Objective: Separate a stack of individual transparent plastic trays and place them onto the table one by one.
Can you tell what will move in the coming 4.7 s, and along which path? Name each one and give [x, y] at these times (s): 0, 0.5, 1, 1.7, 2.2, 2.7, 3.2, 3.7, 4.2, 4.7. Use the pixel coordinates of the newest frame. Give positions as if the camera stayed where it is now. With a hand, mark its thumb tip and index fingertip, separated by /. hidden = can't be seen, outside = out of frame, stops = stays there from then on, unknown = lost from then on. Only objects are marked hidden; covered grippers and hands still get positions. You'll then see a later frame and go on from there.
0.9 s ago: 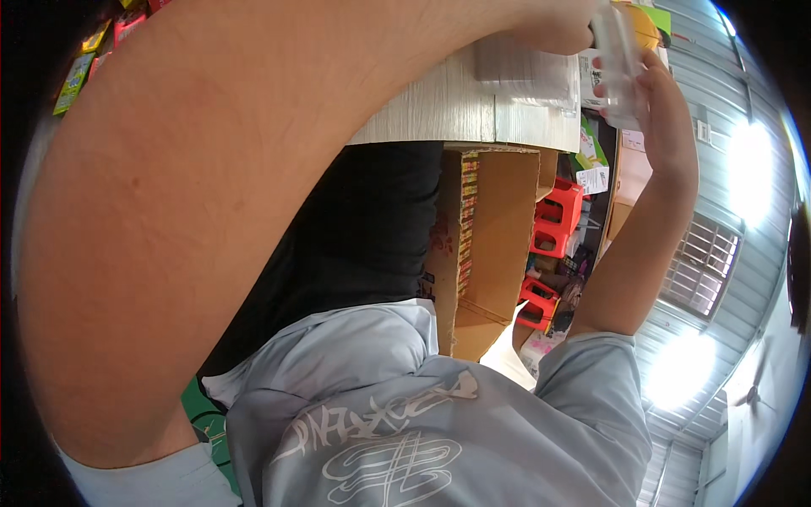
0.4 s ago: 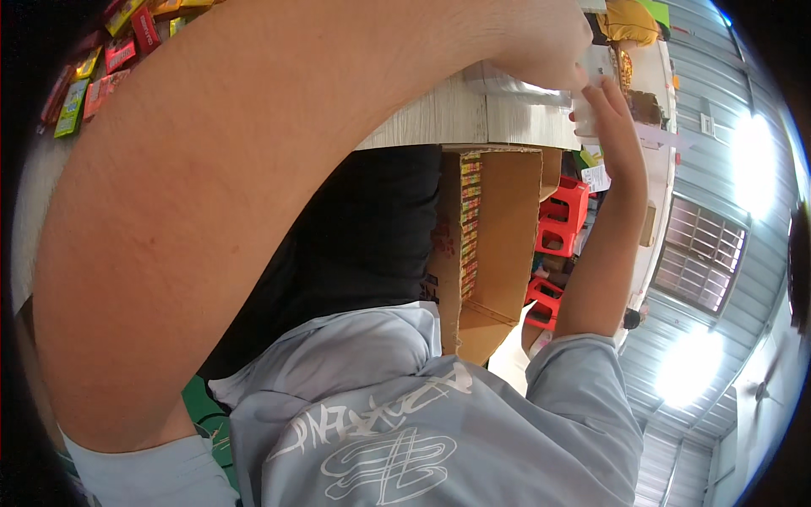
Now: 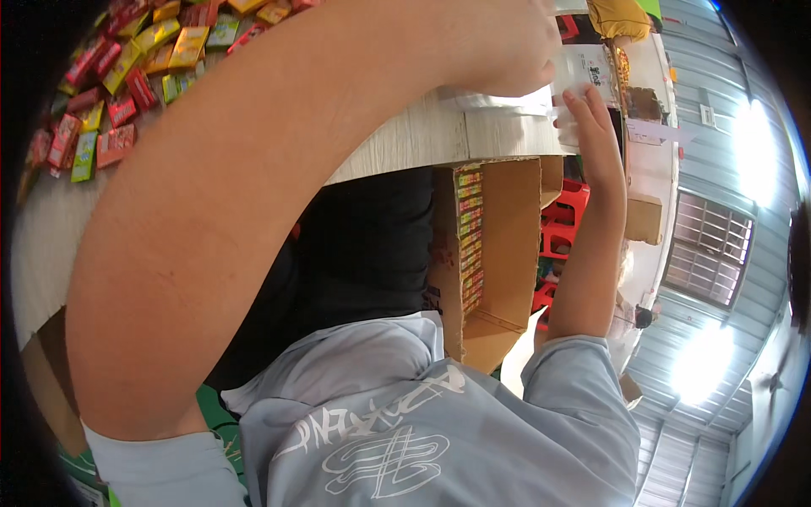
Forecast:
single clear plastic tray: [570, 91] [510, 91] [509, 85] [539, 86] stops
clear plastic tray: hidden hidden [555, 28] [573, 44] [516, 35] [537, 48] [566, 64] [605, 13] outside outside
pair of clear plastic tray stacks: [501, 99] [501, 99] [501, 99] [501, 99] [501, 99] [501, 99] [501, 99] [501, 99] [501, 99] [480, 38]
left hand: [539, 63]/[518, 36] [532, 73]/[525, 30] [575, 54]/[565, 12] [564, 18]/outside [473, 8]/outside [506, 13]/outside [501, 51]/outside [504, 64]/[516, 7] [513, 71]/[520, 8] [503, 45]/outside
right hand: [567, 94]/[559, 87] [536, 88]/[528, 61] [596, 101]/[576, 70] [590, 79]/[587, 46] [534, 71]/[556, 39] [524, 73]/[545, 46] [560, 84]/[566, 60] [601, 30]/[612, 18] outside outside

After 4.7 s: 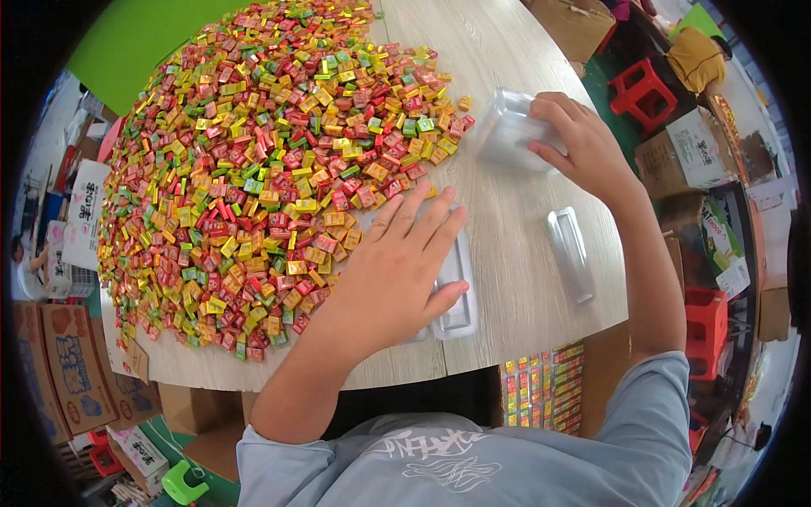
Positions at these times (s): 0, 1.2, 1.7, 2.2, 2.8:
pair of clear plastic tray stacks: [444, 281] [448, 307] [457, 289] [439, 270] [447, 254]
stack of clear plastic trays: [516, 139] hidden [507, 250] [518, 213] [544, 203]
left hand: [460, 284]/[459, 212] [477, 259]/[458, 209] [469, 239]/[452, 183] [473, 240]/[458, 169] [484, 218]/[476, 177]

